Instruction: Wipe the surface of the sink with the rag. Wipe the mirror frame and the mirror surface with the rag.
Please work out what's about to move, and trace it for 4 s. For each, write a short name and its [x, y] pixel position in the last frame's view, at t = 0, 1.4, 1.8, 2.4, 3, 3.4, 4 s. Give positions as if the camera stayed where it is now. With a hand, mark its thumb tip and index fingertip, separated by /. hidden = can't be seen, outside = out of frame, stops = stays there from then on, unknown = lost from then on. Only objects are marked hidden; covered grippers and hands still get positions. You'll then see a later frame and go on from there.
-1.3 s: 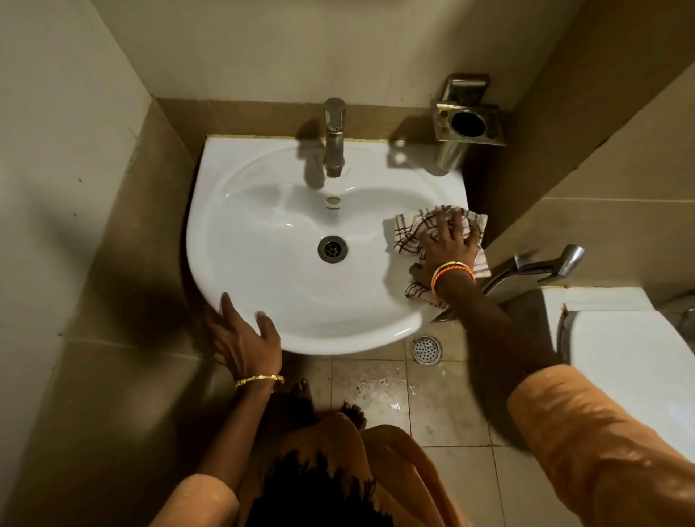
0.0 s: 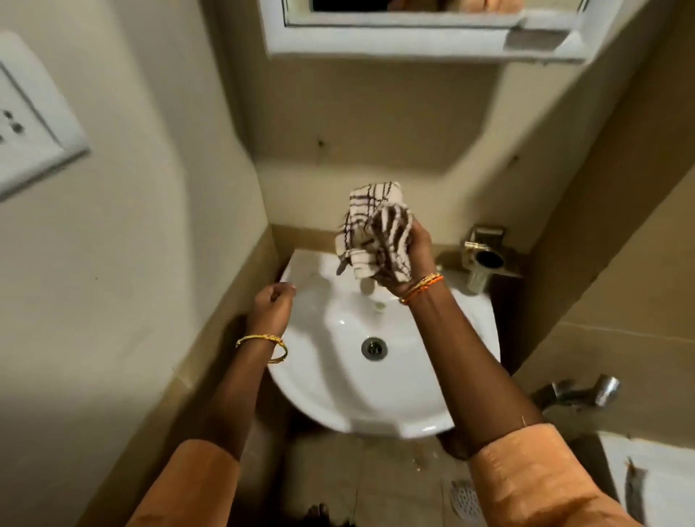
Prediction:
white and brown checkered rag: [375, 231] outside outside outside outside outside outside
left hand: [291, 286]/[296, 288] outside outside outside outside outside outside

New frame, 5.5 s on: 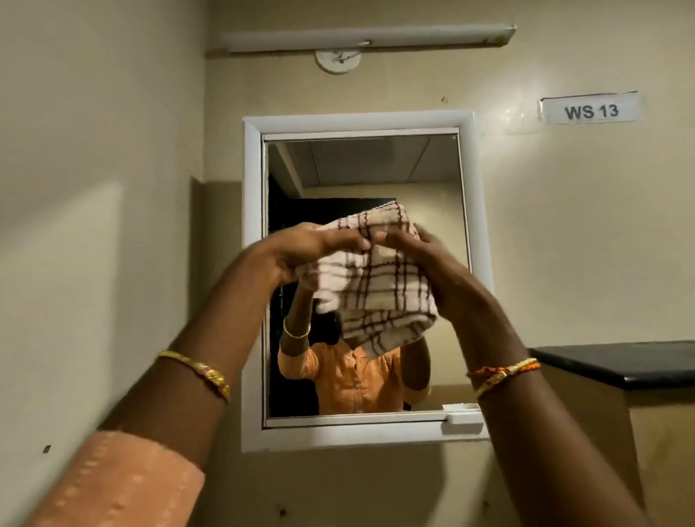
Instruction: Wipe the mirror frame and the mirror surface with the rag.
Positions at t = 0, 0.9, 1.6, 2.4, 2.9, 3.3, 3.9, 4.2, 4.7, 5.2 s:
white and brown checkered rag: [377, 277] [290, 162] [284, 224] [439, 199] [396, 210] [454, 221] [462, 264] [390, 236] [384, 253] [389, 256]
left hand: [372, 249]/[360, 250] [257, 257]/[249, 248] [255, 266]/[255, 248] [254, 272]/[248, 250] [251, 272]/[243, 254] [251, 273]/[243, 254] [253, 274]/[241, 253] [253, 275]/[241, 254] [254, 277]/[243, 254] [256, 280]/[246, 256]
right hand: [371, 243]/[375, 236] [273, 182]/[255, 147] [274, 244]/[247, 206] [427, 223]/[420, 170] [383, 231]/[366, 186] [443, 231]/[440, 189] [436, 283]/[453, 225] [368, 258]/[366, 205] [354, 269]/[367, 215] [367, 271]/[376, 223]

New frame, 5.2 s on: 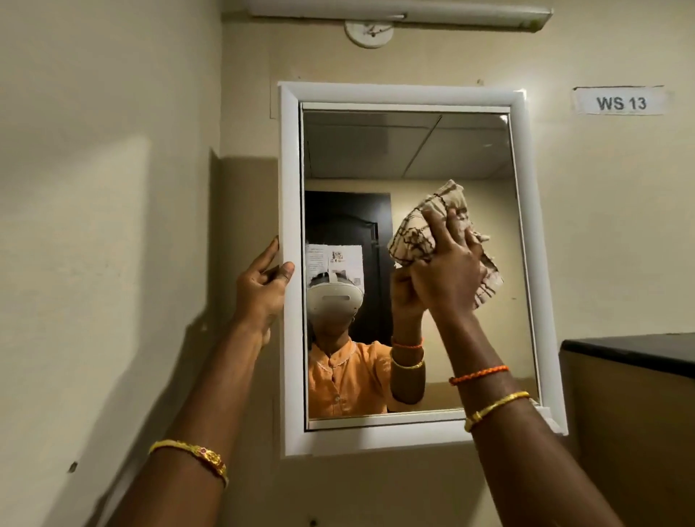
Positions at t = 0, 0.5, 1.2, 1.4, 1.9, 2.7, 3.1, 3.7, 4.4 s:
white and brown checkered rag: [445, 239] [337, 236] [328, 333] [329, 309] [465, 278] [421, 295] [516, 294] [518, 349] [475, 327]
left hand: [292, 265]/[278, 239] [290, 272]/[282, 241] [268, 286]/[293, 281] [278, 304]/[303, 297] [290, 304]/[288, 295] [292, 311]/[285, 295] [298, 308]/[287, 308] [293, 340]/[280, 319] [285, 370]/[278, 351]
right hand: [420, 256]/[431, 203] [306, 260]/[300, 211] [301, 394]/[289, 324] [293, 346]/[290, 287] [432, 295]/[449, 237] [388, 336]/[386, 275] [486, 321]/[495, 262] [489, 381]/[511, 312] [456, 363]/[474, 296]

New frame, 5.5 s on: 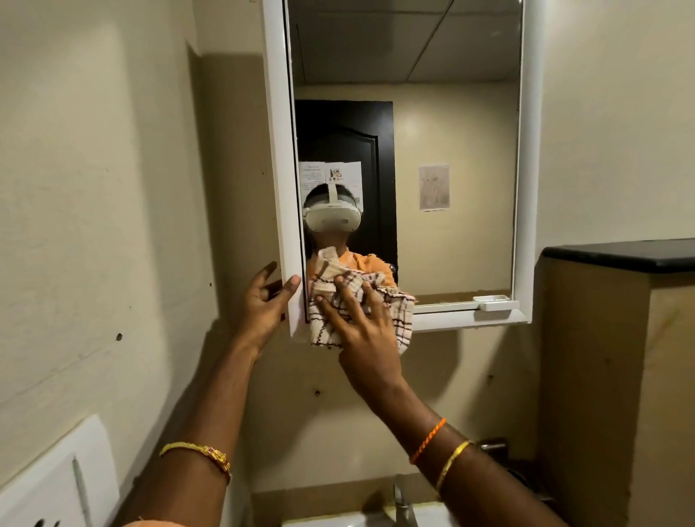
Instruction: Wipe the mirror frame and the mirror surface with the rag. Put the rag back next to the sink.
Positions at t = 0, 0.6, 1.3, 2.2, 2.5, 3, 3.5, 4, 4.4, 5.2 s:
white and brown checkered rag: [356, 302] [391, 294] [470, 260] [510, 261] [497, 261] [520, 261] [439, 261] [344, 310] [373, 326] [518, 366]
left hand: [297, 277]/[281, 261] [299, 281]/[287, 266] [297, 281]/[283, 266] [297, 285]/[282, 267] [296, 286]/[282, 268] [297, 286]/[281, 267] [295, 290]/[284, 270] [266, 278]/[295, 276] [288, 322]/[275, 308] [504, 344]/[513, 343]
right hand: [355, 340]/[325, 295] [345, 324]/[369, 269] [472, 299]/[456, 254] [514, 292]/[501, 255] [501, 297]/[484, 264] [514, 295]/[512, 250] [381, 269]/[421, 227] [327, 352]/[302, 305] [361, 358]/[327, 325] [533, 344]/[529, 337]

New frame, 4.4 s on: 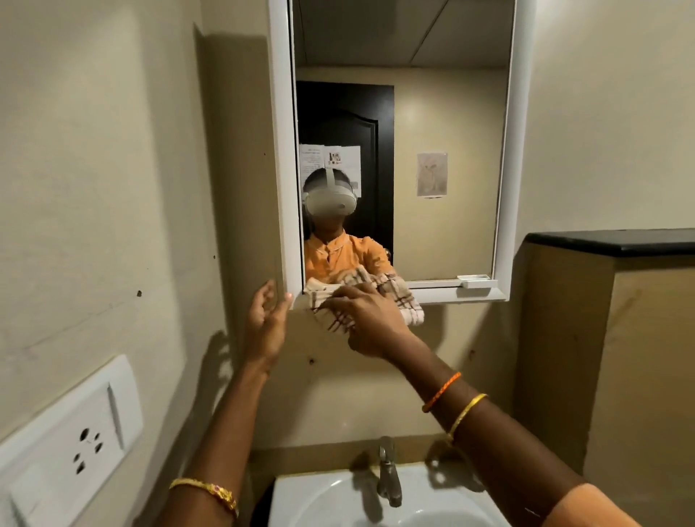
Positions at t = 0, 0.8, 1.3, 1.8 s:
white and brown checkered rag: [364, 298] [488, 333] [640, 209] [604, 230]
left hand: [286, 292]/[274, 279] [477, 314]/[486, 314] [600, 205]/[597, 206] [589, 222]/[580, 229]
right hand: [351, 326]/[322, 296] [500, 312]/[500, 309] [647, 188]/[650, 197] [621, 222]/[623, 223]

